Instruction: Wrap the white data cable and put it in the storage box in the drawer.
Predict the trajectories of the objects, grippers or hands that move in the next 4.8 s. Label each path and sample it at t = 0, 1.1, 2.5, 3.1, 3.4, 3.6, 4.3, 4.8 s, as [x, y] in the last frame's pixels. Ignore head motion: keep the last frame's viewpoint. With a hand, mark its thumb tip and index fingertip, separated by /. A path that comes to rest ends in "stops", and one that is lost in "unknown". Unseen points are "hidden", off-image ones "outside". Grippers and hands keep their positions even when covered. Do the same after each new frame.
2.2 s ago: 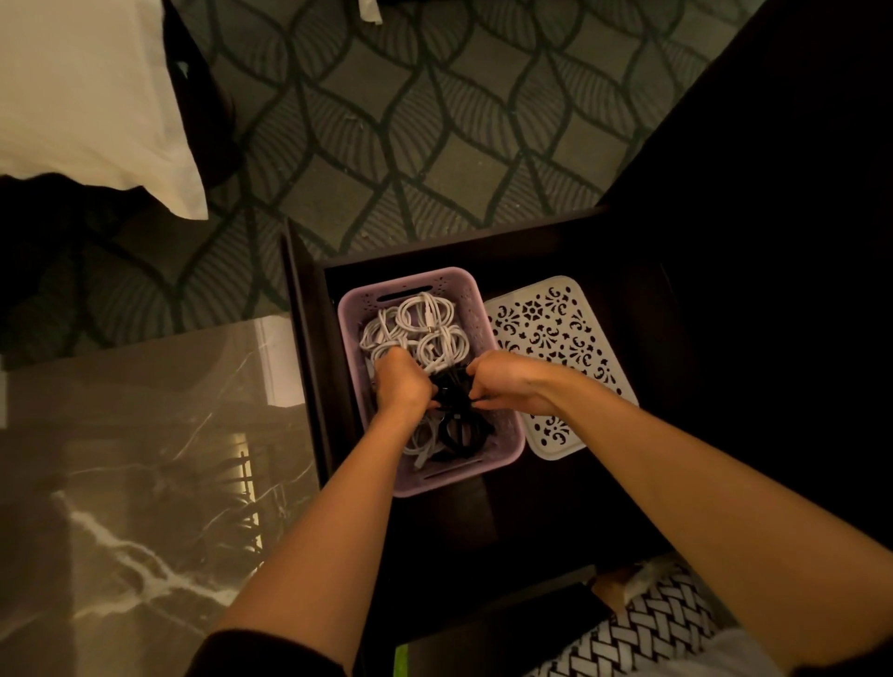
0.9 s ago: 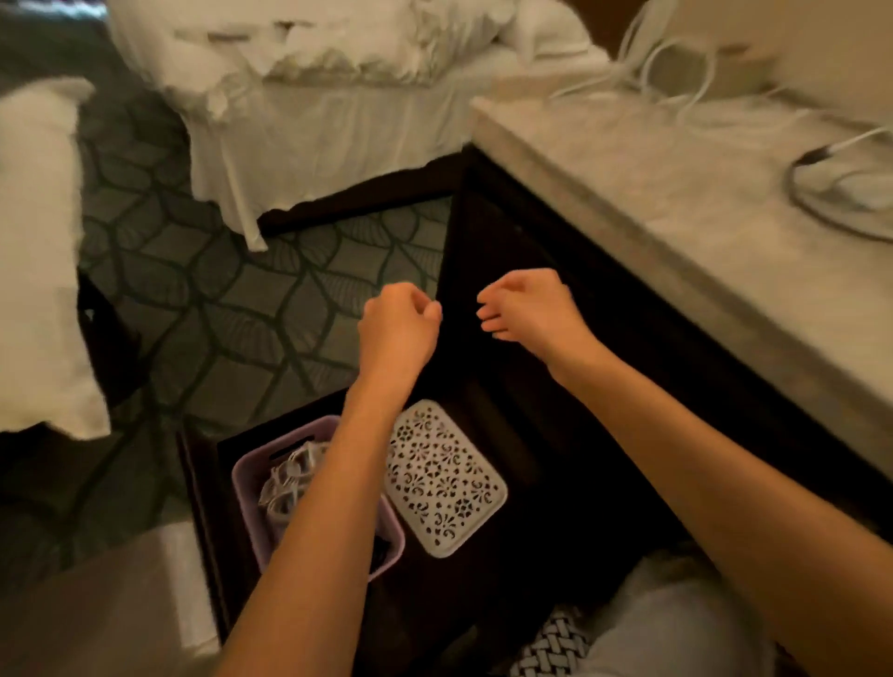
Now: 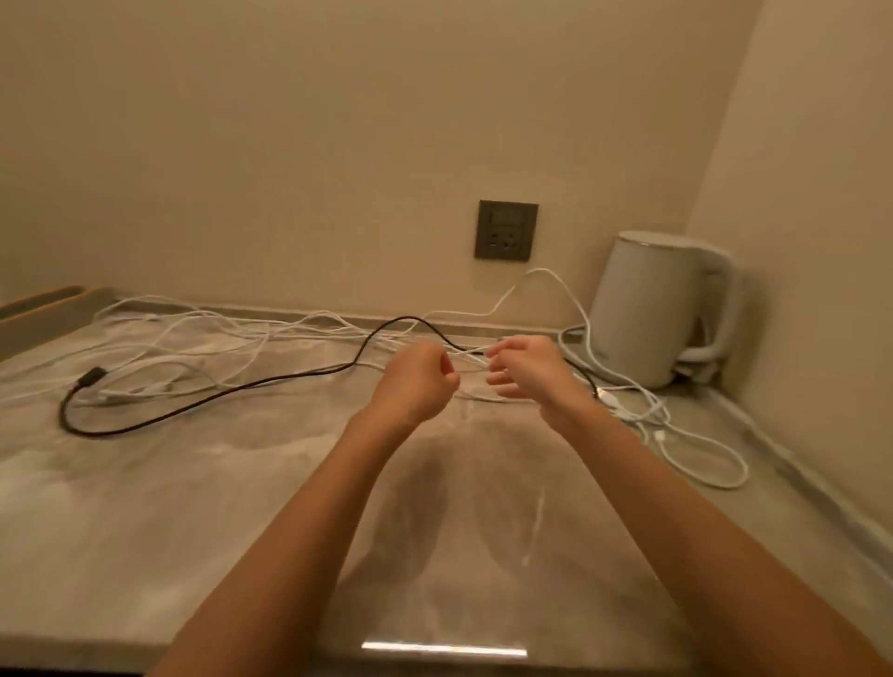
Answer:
white data cable: [366, 366] [526, 324] [535, 320] [521, 311] [542, 299] [548, 301] [527, 321] [531, 306]
left hand: [445, 370]/[446, 378] [509, 331]/[509, 323] [527, 342]/[522, 362] [498, 279]/[495, 296] [505, 322]/[512, 340] [523, 346]/[524, 372] [517, 329]/[506, 341] [505, 289]/[500, 307]
right hand: [492, 358]/[474, 357] [572, 254]/[524, 337] [557, 265]/[527, 314] [537, 261]/[537, 329] [569, 249]/[549, 294] [585, 251]/[552, 281] [534, 264]/[513, 338] [551, 259]/[544, 311]

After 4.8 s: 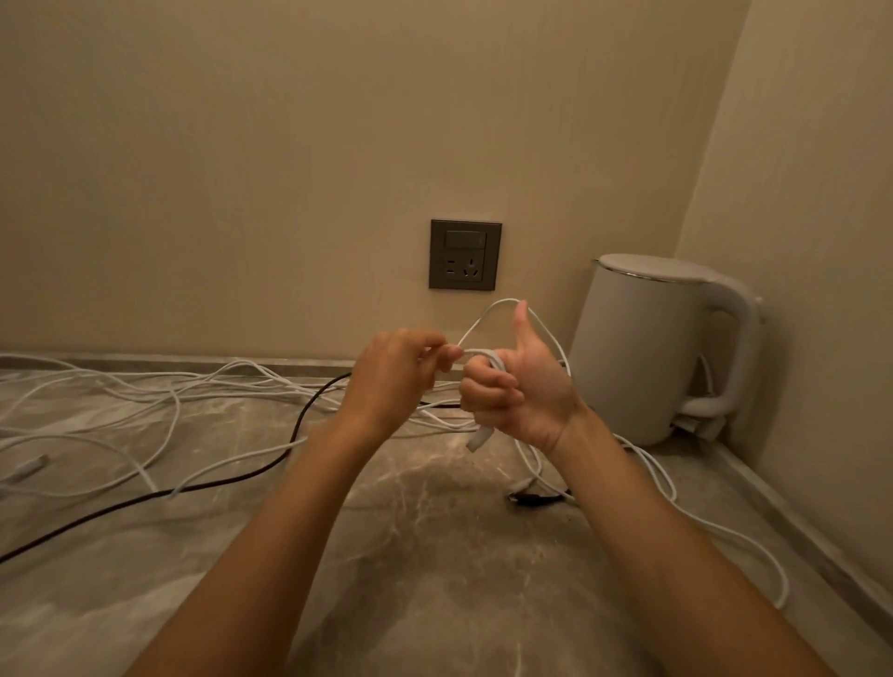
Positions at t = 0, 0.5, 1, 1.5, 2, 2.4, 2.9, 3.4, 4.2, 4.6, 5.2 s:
white data cable: [487, 366] [514, 353] [491, 380] [473, 392] [483, 368] [473, 365] [415, 376] [399, 384] [468, 337] [478, 329] [449, 404]
left hand: [453, 340]/[448, 364] [454, 439]/[474, 440] [473, 414]/[459, 434] [448, 340]/[447, 361] [459, 353]/[477, 386] [431, 351]/[455, 396] [391, 320]/[393, 359] [399, 318]/[385, 353] [450, 351]/[458, 379] [458, 349]/[475, 343] [422, 375]/[421, 389]
right hand: [511, 299]/[502, 379] [565, 299]/[523, 329] [514, 305]/[467, 388] [467, 320]/[488, 408] [516, 309]/[508, 394] [518, 317]/[481, 406] [438, 331]/[407, 367] [411, 356]/[406, 382] [492, 321]/[483, 336] [497, 323]/[496, 325] [449, 373]/[464, 385]

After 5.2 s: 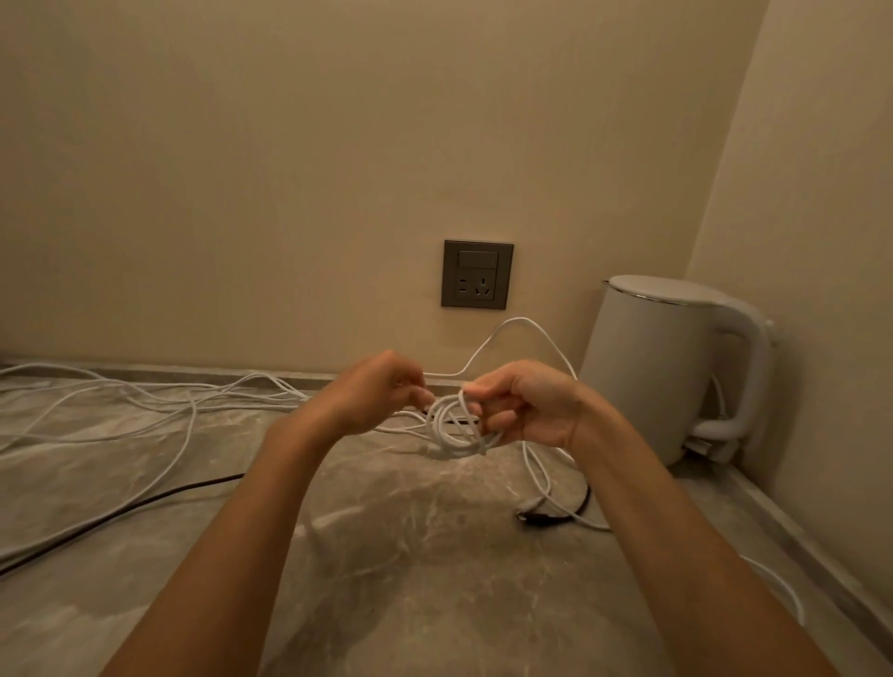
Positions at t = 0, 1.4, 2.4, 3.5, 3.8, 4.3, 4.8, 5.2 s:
white data cable: [459, 422] [488, 350] [481, 376] [489, 352] [476, 353] [485, 357] [478, 367] [475, 383]
left hand: [434, 391]/[433, 405] [463, 389]/[459, 405] [462, 332]/[463, 344] [485, 379]/[496, 368] [466, 345]/[469, 333] [481, 349]/[480, 344] [473, 357]/[467, 358] [468, 364]/[464, 367]
right hand: [460, 391]/[474, 402] [505, 323]/[498, 331] [471, 355]/[465, 367] [492, 338]/[486, 338] [478, 346]/[472, 344] [482, 346]/[478, 346] [474, 360]/[468, 365] [460, 371]/[462, 385]

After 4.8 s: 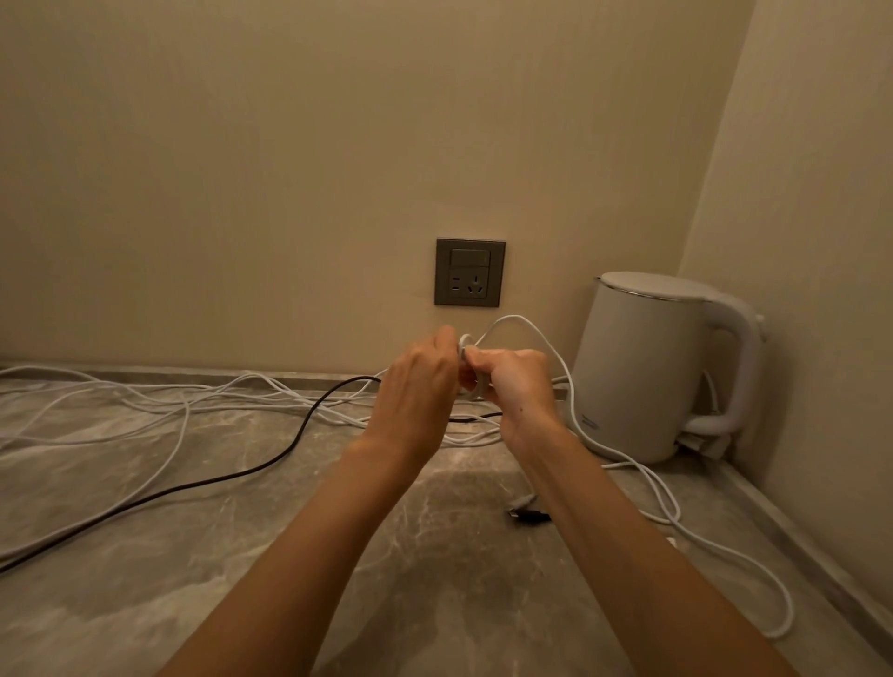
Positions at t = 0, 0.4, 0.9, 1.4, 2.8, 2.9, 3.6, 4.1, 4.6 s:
white data cable: [469, 364] [466, 381] [461, 387] [458, 385] [442, 369] [430, 389] outside hidden hidden
left hand: [463, 355]/[457, 355] [458, 362]/[454, 364] [448, 378]/[453, 364] [433, 370]/[439, 363] [432, 400]/[431, 387] [414, 399]/[414, 369] outside unknown
right hand: [465, 358]/[459, 362] [452, 369]/[454, 382] [460, 384]/[459, 382] [458, 378]/[451, 376] [453, 349]/[448, 354] [439, 360]/[431, 368] outside unknown

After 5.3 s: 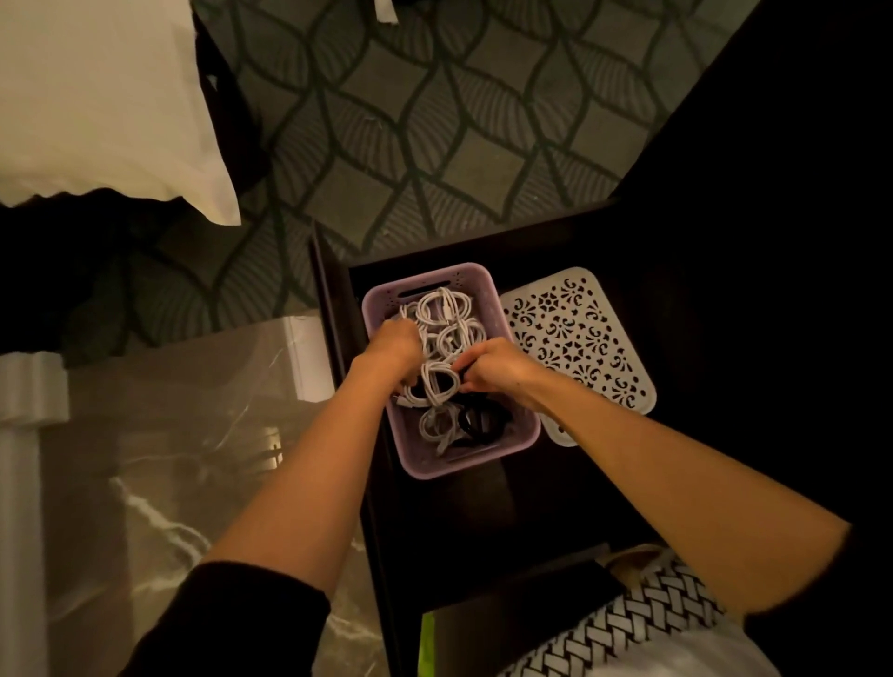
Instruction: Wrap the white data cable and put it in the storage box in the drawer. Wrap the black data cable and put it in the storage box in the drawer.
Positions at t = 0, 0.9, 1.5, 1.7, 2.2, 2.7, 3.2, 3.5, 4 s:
white data cable: [430, 382] [458, 347] [438, 377] [427, 396] [423, 387] [429, 389] hidden hidden hidden
left hand: [404, 379]/[409, 366] [448, 365]/[459, 364] [417, 377]/[425, 369] [403, 393]/[405, 380] [403, 354]/[405, 342] [438, 298]/[424, 279] unknown
right hand: [475, 378]/[449, 377] [465, 364]/[463, 332] [450, 366]/[452, 330] [459, 388]/[455, 378] [461, 378]/[437, 367] [530, 316]/[510, 320] unknown

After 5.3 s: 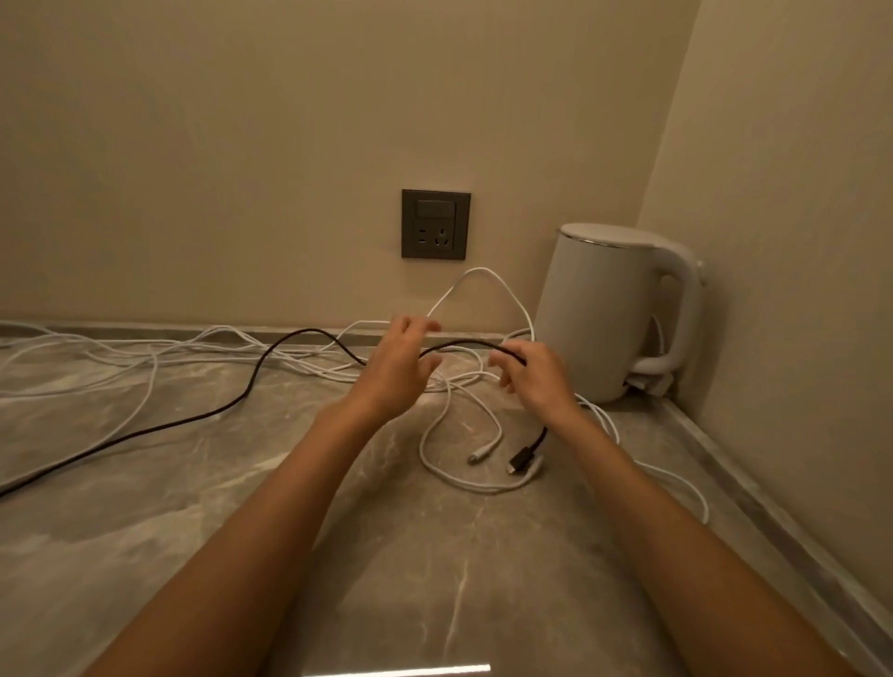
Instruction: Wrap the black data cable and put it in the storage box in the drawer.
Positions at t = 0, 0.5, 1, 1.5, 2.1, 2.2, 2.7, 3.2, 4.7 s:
long black data cable: [342, 346] [428, 292] [476, 342] [471, 345] [455, 336] [457, 331] [476, 336] [466, 343] [466, 341]
left hand: [442, 358]/[443, 335] [401, 281]/[404, 301] [474, 363]/[473, 391] [461, 362]/[449, 381] [431, 296]/[421, 319] [430, 298]/[424, 326] [454, 366]/[452, 393] [450, 344]/[441, 368] [452, 382]/[444, 405]
right hand: [491, 353]/[488, 368] [458, 294]/[480, 353] [489, 246]/[483, 299] [462, 269]/[450, 330] [463, 267]/[468, 346] [476, 262]/[474, 339] [523, 256]/[489, 294] [476, 265]/[442, 333] [497, 264]/[451, 323]

